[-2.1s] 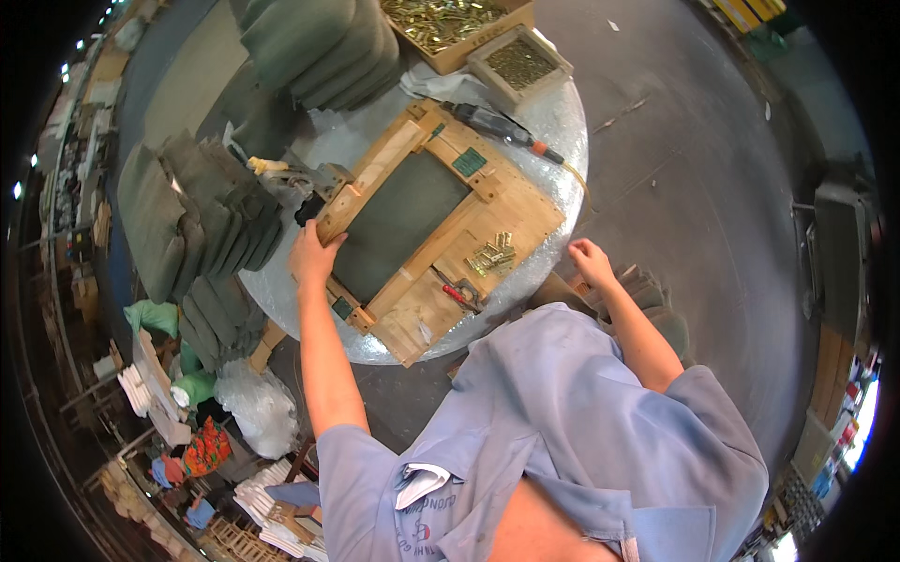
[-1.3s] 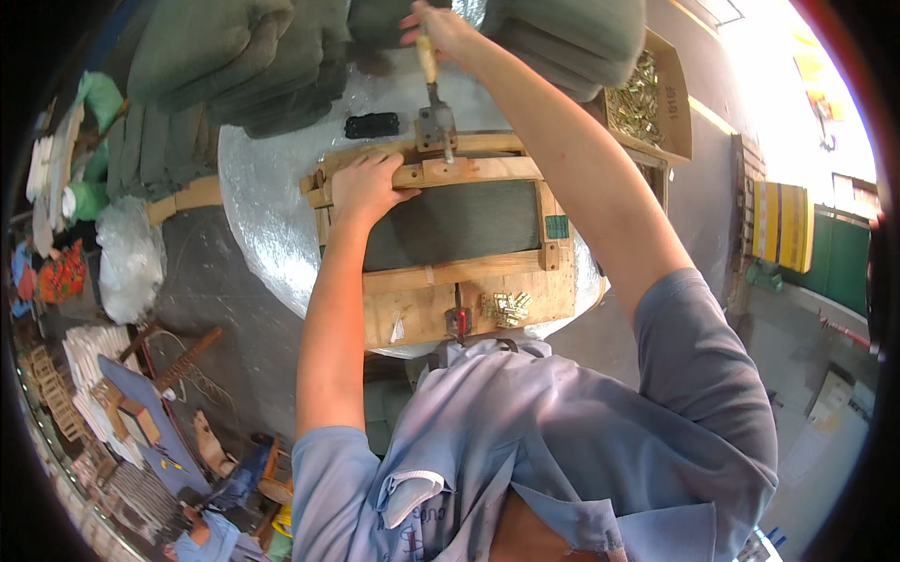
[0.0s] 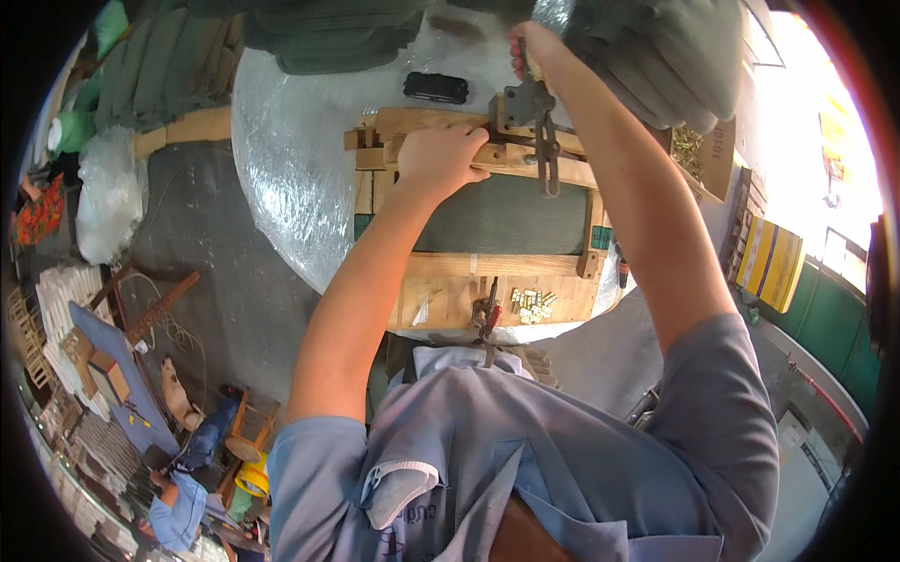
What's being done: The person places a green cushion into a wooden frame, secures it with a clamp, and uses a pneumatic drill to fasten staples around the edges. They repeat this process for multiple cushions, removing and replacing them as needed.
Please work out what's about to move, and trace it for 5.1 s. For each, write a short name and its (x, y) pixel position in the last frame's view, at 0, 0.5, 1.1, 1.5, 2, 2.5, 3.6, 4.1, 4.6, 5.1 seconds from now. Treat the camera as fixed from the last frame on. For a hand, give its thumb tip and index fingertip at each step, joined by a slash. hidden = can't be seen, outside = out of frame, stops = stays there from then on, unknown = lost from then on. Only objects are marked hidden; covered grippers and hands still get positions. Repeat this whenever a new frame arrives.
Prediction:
pneumatic screwdriver with orange collar: (623, 267) (623, 267) (623, 267) (623, 267) (619, 205) (662, 306) (662, 414) (650, 409) (654, 398) (652, 381)
small brass bracket: hidden hidden hidden hidden hidden hidden hidden hidden (546, 259) (558, 184)
left hand: (482, 175)/(472, 143) (363, 147)/(348, 158) (350, 159)/(344, 173) (378, 194)/(352, 182) (399, 348)/(398, 346) (502, 286)/(495, 274) (539, 298)/(532, 283) (531, 281)/(527, 271) (548, 250)/(544, 251) (559, 184)/(554, 181)
right hand: (504, 29)/(508, 40) (622, 171)/(611, 169) (615, 190)/(609, 196) (633, 228)/(608, 220) (610, 214)/(593, 212) (639, 278)/(625, 273) (620, 375)/(633, 355) (612, 375)/(618, 356) (618, 364)/(620, 347) (616, 352)/(615, 335)

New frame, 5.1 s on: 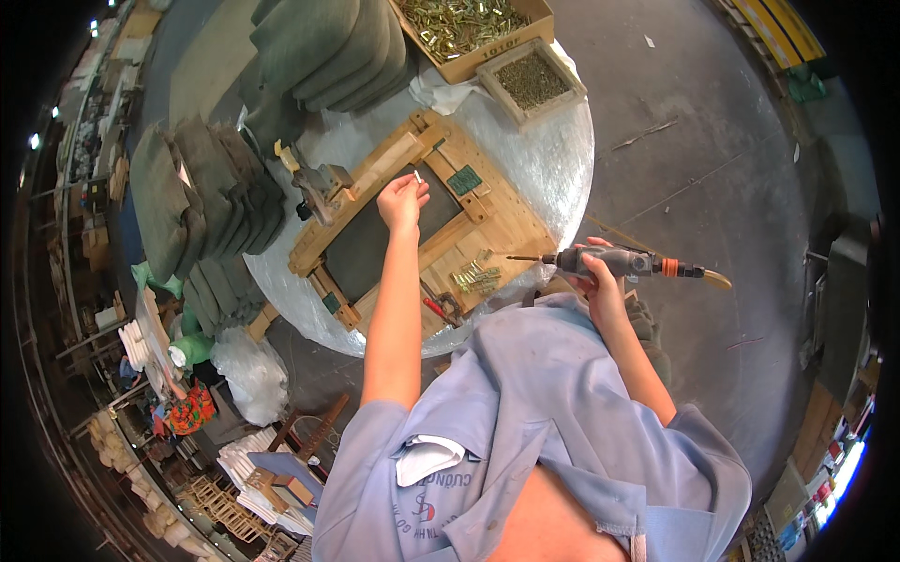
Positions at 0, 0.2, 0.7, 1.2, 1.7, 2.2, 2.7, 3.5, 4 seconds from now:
pneumatic screwdriver with orange collar: (612, 261) (610, 258) (620, 260) (640, 286) (638, 310) (581, 330) (518, 372) (339, 385) (323, 375)
small brass bracket: hidden hidden hidden hidden (472, 252) (355, 243) (339, 250) stops
left hand: (414, 178)/(416, 177) (415, 170)/(415, 174) (429, 171)/(422, 176) (479, 249)/(472, 248) (476, 252)/(471, 249) (351, 252)/(348, 249) (345, 251)/(337, 251) stops
right hand: (587, 256)/(590, 239) (588, 254)/(590, 238) (593, 255)/(595, 240) (609, 270)/(611, 255) (615, 284)/(618, 268) (590, 298)/(591, 284) (565, 328)/(569, 313) (428, 332)/(435, 311) (416, 329)/(423, 305)

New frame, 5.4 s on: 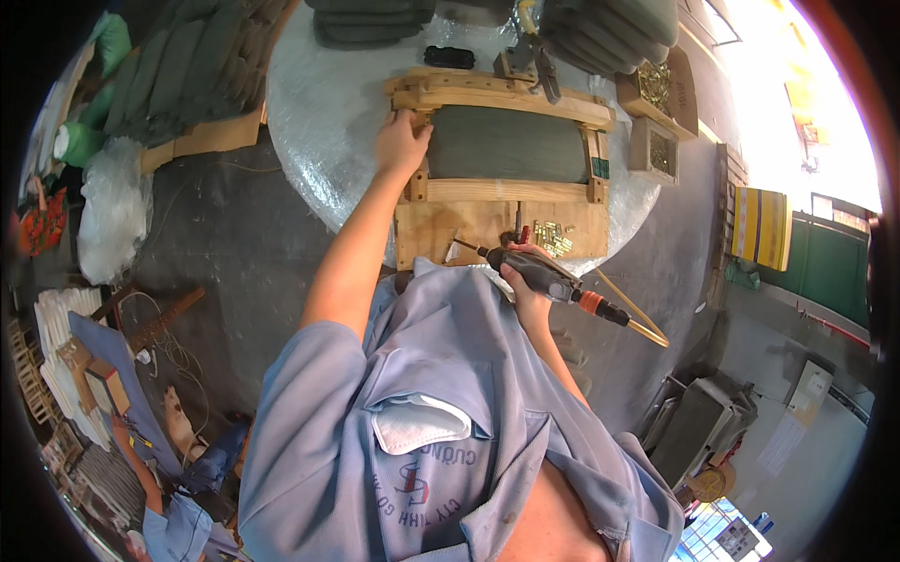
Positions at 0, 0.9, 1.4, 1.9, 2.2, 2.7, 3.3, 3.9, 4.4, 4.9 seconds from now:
pneumatic screwdriver with orange collar: (541, 277) (558, 293) (559, 291) (562, 282) (576, 287) (598, 290) (630, 268) (683, 192) (660, 157) (623, 101)
left hand: (428, 128)/(412, 121) (464, 216)/(460, 244) (438, 226)/(427, 247) (451, 228)/(451, 239) (455, 222)/(463, 230) (477, 232)/(481, 231) (505, 220)/(509, 218) (563, 156)/(572, 147) (561, 155)/(570, 144) (559, 147)/(560, 140)
right hand: (502, 267)/(516, 250) (516, 287)/(534, 261) (516, 277)/(534, 257) (520, 270)/(538, 248) (535, 274)/(553, 248) (563, 278)/(575, 252) (612, 257)/(616, 231) (652, 173)/(673, 158) (624, 145)/(642, 128) (596, 115)/(601, 95)

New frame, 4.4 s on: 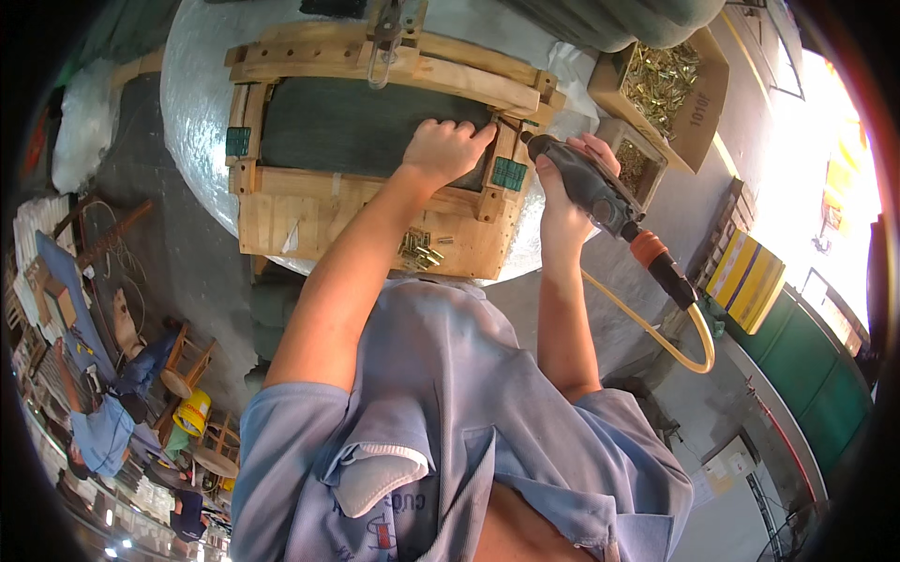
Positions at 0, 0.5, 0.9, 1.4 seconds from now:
pneumatic screwdriver with orange collar: (596, 192) (565, 88) (601, 346) (569, 405)
left hand: (472, 141)/(490, 127) (452, 134)/(459, 124) (377, 180)/(416, 174) (465, 225)/(503, 241)
right hand: (537, 158)/(585, 138) (502, 102)/(529, 71) (567, 323)/(617, 294) (538, 385)/(587, 364)

